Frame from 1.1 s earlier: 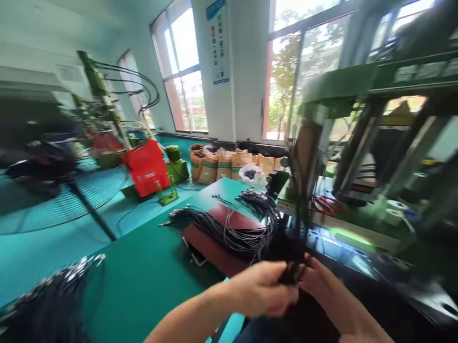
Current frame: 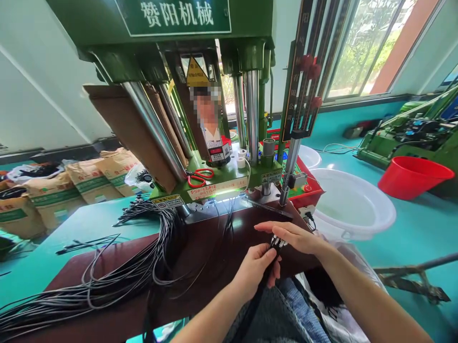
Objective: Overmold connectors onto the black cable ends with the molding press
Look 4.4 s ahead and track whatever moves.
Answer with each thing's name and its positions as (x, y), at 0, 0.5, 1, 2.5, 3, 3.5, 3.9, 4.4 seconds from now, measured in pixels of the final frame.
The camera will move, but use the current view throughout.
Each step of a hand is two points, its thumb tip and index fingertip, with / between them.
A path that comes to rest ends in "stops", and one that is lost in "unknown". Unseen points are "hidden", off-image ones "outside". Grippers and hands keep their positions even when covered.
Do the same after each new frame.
black cable bundle with metal plugs: (259, 291) (248, 296) (238, 305) hidden (243, 308) (238, 307) (239, 307) (237, 312)
metal connector holder bar: (270, 208) (264, 206) (264, 218) (265, 219) (260, 221) (264, 219) (261, 221) (261, 221)
left hand: (278, 245)/(278, 257) (267, 237)/(268, 244) (261, 239)/(255, 246) unknown
right hand: (273, 228)/(257, 226) (273, 218)/(266, 210) (277, 233)/(273, 232) (276, 234)/(271, 224) (272, 238)/(267, 227) stops

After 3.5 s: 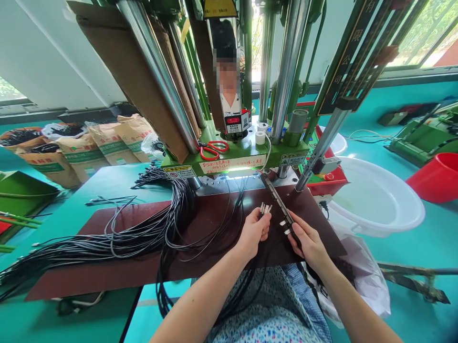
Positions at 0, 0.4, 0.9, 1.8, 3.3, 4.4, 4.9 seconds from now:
black cable bundle with metal plugs: (245, 284) (246, 284) (243, 286) (245, 283) (242, 284) (244, 283) (252, 275)
metal connector holder bar: (279, 203) (276, 205) (275, 204) (267, 209) (265, 210) (264, 210) (276, 203)
left hand: (272, 212)/(266, 217) (276, 217)/(270, 224) (263, 207)/(259, 214) (266, 211)/(261, 218) (263, 206)/(255, 217) (252, 202)/(250, 212) (253, 209)/(248, 195)
right hand: (292, 223)/(286, 210) (290, 225)/(283, 212) (290, 224)/(283, 212) (284, 225)/(278, 214) (282, 226)/(277, 215) (280, 226)/(276, 216) (292, 216)/(293, 216)

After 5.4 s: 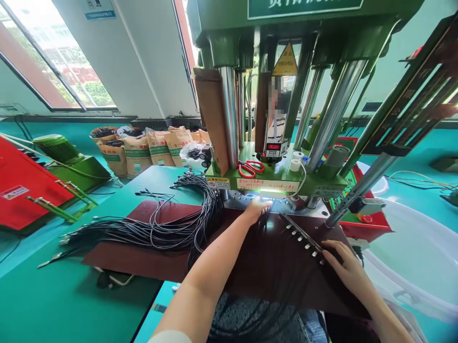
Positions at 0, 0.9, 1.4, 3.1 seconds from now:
right hand: (325, 251)/(322, 245) (324, 252)/(321, 249) (323, 252)/(321, 250) (271, 188)/(271, 189)

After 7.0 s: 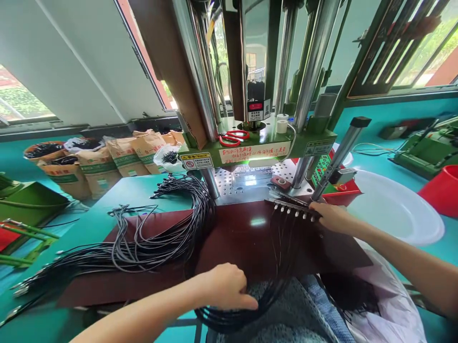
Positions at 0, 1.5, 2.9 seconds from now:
black cable bundle with metal plugs: (268, 295) (265, 194) (261, 203)
left hand: (256, 302)/(239, 301) (255, 185)/(255, 190) (246, 176)/(248, 176)
right hand: (324, 217)/(311, 213) (264, 172)/(266, 174) (263, 172)/(260, 173)

